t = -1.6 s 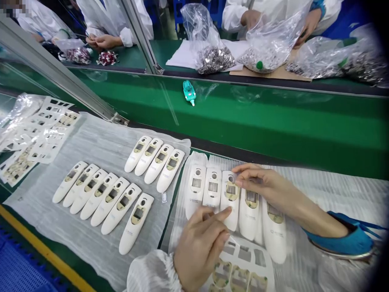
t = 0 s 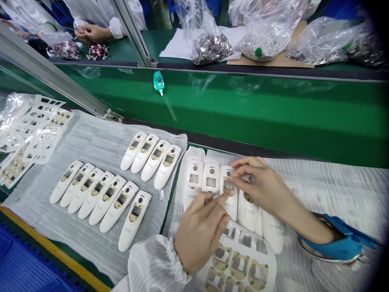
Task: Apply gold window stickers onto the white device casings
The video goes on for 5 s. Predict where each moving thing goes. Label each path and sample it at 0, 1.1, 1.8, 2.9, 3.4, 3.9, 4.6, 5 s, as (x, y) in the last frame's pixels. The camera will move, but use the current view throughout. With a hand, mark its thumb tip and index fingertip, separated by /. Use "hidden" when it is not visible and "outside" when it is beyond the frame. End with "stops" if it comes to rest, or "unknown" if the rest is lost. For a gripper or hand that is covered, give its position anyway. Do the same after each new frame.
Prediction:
white backing sheet of gold stickers: (239, 261) (245, 272) (213, 281) (196, 274) (202, 289) outside outside outside
left hand: (225, 215)/(224, 224) (225, 207)/(225, 209) (204, 262)/(204, 226) (193, 219)/(195, 231) (200, 231)/(206, 226) (195, 244)/(208, 244) (192, 261)/(206, 252) (193, 255)/(203, 259)
right hand: (232, 176)/(234, 183) (245, 187)/(233, 180) (207, 244)/(215, 255) (213, 230)/(202, 228) (205, 219)/(207, 225) (207, 253)/(194, 245) (213, 260)/(202, 258) (217, 268)/(201, 281)

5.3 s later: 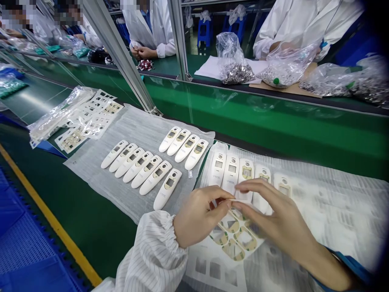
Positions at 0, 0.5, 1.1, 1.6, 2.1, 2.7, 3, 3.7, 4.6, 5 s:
white backing sheet of gold stickers: (235, 233) (230, 223) (238, 236) (231, 248) (267, 263) (252, 235) (246, 219) (243, 213) (245, 207) (245, 206)
gold window sticker: hidden (235, 198) (235, 212) (255, 192) (247, 196) (237, 199) (241, 168) (233, 167) stops
left hand: (232, 201)/(238, 206) (230, 197)/(228, 213) (232, 205)/(230, 225) (224, 224)/(223, 241) (240, 227)/(239, 240) (238, 220)/(236, 227) (234, 202)/(233, 209) (232, 197)/(230, 203) (232, 193)/(230, 198) (232, 192)/(229, 196)
right hand: (238, 203)/(237, 193) (244, 201)/(238, 192) (240, 207)/(226, 204) (259, 181)/(254, 192) (246, 212)/(235, 198) (241, 197)/(243, 205) (241, 160)/(244, 169) (232, 160)/(234, 165) stops

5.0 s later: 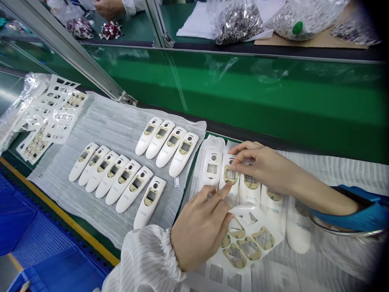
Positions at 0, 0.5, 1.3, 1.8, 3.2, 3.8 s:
white backing sheet of gold stickers: (248, 238) (249, 237) (247, 228) (241, 229) outside outside
gold window sticker: hidden hidden hidden hidden outside (226, 257)
left hand: (229, 215)/(226, 217) (229, 214)/(227, 216) (223, 199)/(222, 199) (219, 196)/(221, 191) outside (200, 236)/(195, 251)
right hand: (229, 165)/(233, 171) (230, 164)/(236, 172) (238, 171)/(234, 174) (251, 177)/(234, 165) outside (234, 250)/(241, 252)

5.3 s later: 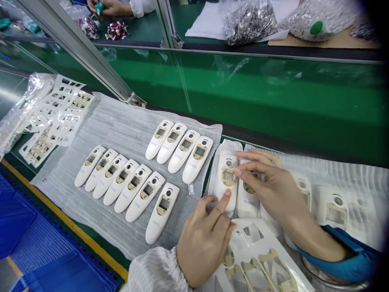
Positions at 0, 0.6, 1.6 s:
white backing sheet of gold stickers: (258, 264) (261, 264) (253, 243)
left hand: (230, 223)/(227, 227) (230, 222)/(227, 226) (230, 198)/(226, 196)

